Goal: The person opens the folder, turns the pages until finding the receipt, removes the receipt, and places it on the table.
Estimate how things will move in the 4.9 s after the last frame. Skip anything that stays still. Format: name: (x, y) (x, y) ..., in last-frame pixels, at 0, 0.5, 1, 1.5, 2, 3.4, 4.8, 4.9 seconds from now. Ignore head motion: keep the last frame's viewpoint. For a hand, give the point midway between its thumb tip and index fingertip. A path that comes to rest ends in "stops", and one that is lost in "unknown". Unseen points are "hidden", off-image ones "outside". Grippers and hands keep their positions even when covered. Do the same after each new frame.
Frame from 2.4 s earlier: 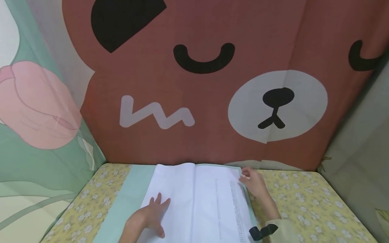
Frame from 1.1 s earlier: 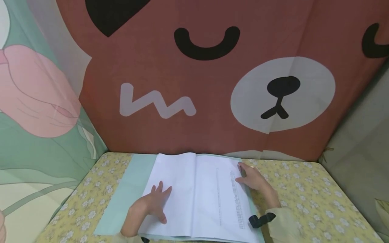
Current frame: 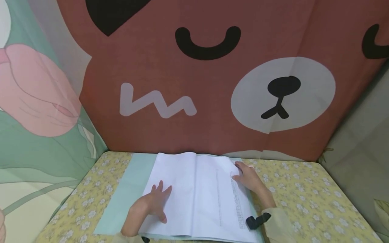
white printed page with lengthwise text: (220, 196) (220, 195) (221, 194) (221, 193) (220, 190) (200, 189) (187, 178) (183, 178)
left hand: (170, 205) (178, 205) (177, 206) (177, 205) (176, 206) (186, 177) (182, 185) (179, 183)
right hand: (236, 170) (238, 163) (245, 161) (238, 161) (235, 160) (216, 167) stops

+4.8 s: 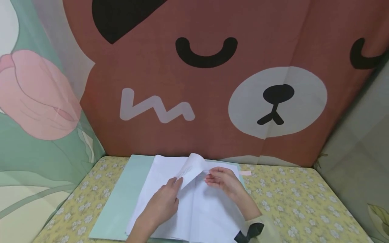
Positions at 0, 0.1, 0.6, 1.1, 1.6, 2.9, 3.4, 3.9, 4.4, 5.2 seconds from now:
white printed page with lengthwise text: (185, 181) (181, 181) (173, 196) (169, 198) stops
left hand: (180, 189) (177, 187) (156, 185) (153, 187) (161, 193) (174, 206) (172, 208) (167, 210) (178, 208) (178, 208)
right hand: (211, 173) (213, 172) (220, 167) (223, 166) (224, 165) (227, 165) (228, 164) (232, 166) (235, 167) (236, 166)

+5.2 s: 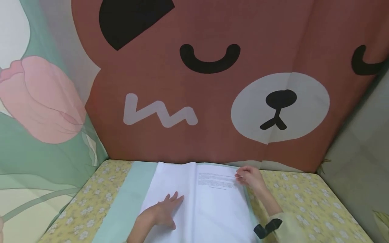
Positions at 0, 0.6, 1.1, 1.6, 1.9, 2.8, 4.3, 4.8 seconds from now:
white page with short paragraph: (221, 205) (221, 205) (221, 205) (221, 205) (220, 205) (221, 203) (217, 201) (214, 201)
left hand: (180, 213) (180, 213) (180, 213) (181, 213) (180, 212) (179, 213) (178, 204) (178, 203)
right hand: (239, 171) (238, 173) (235, 177) (235, 177) (234, 177) (240, 171) (232, 172) (230, 172)

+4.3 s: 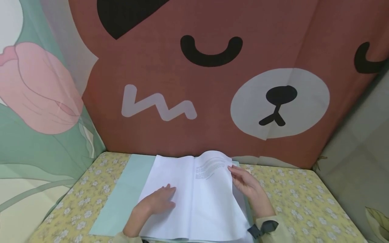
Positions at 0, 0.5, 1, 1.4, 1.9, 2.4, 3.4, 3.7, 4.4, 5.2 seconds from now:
white page with short paragraph: (216, 195) (212, 195) (208, 195) (205, 195) (205, 194) (197, 193) (171, 191) (168, 191) hidden (168, 197)
left hand: (176, 198) (177, 196) (186, 183) (195, 179) (202, 191) (191, 189) (154, 181) (151, 183) unknown
right hand: (231, 167) (228, 167) (223, 169) (218, 171) (213, 173) (213, 172) (230, 164) (232, 164) (237, 164) (242, 163)

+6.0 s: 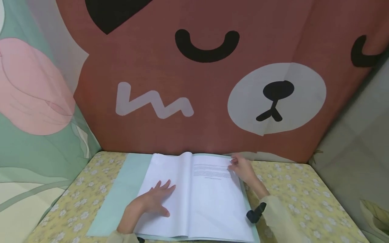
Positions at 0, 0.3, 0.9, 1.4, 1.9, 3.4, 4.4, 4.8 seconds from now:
white page with short paragraph: (218, 196) (218, 196) (217, 197) (218, 195) (218, 194) (207, 192) (195, 191) (176, 190)
right hand: (232, 162) (231, 166) (230, 167) (231, 162) (232, 164) (219, 168) (211, 171) (218, 171)

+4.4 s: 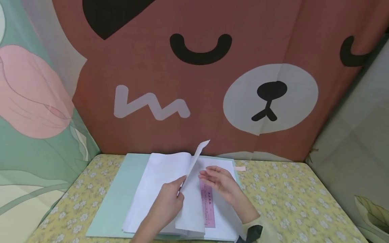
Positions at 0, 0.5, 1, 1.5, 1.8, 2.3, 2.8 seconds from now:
white page with short paragraph: (191, 189) (173, 190) (168, 193) (164, 195) stops
pink receipt: (206, 202) (206, 202) (206, 202) (201, 202) (201, 200) (208, 194) hidden
left hand: (186, 185) (158, 181) unknown
right hand: (207, 171) (214, 170) (217, 174) (214, 178) (208, 182) (212, 180) unknown

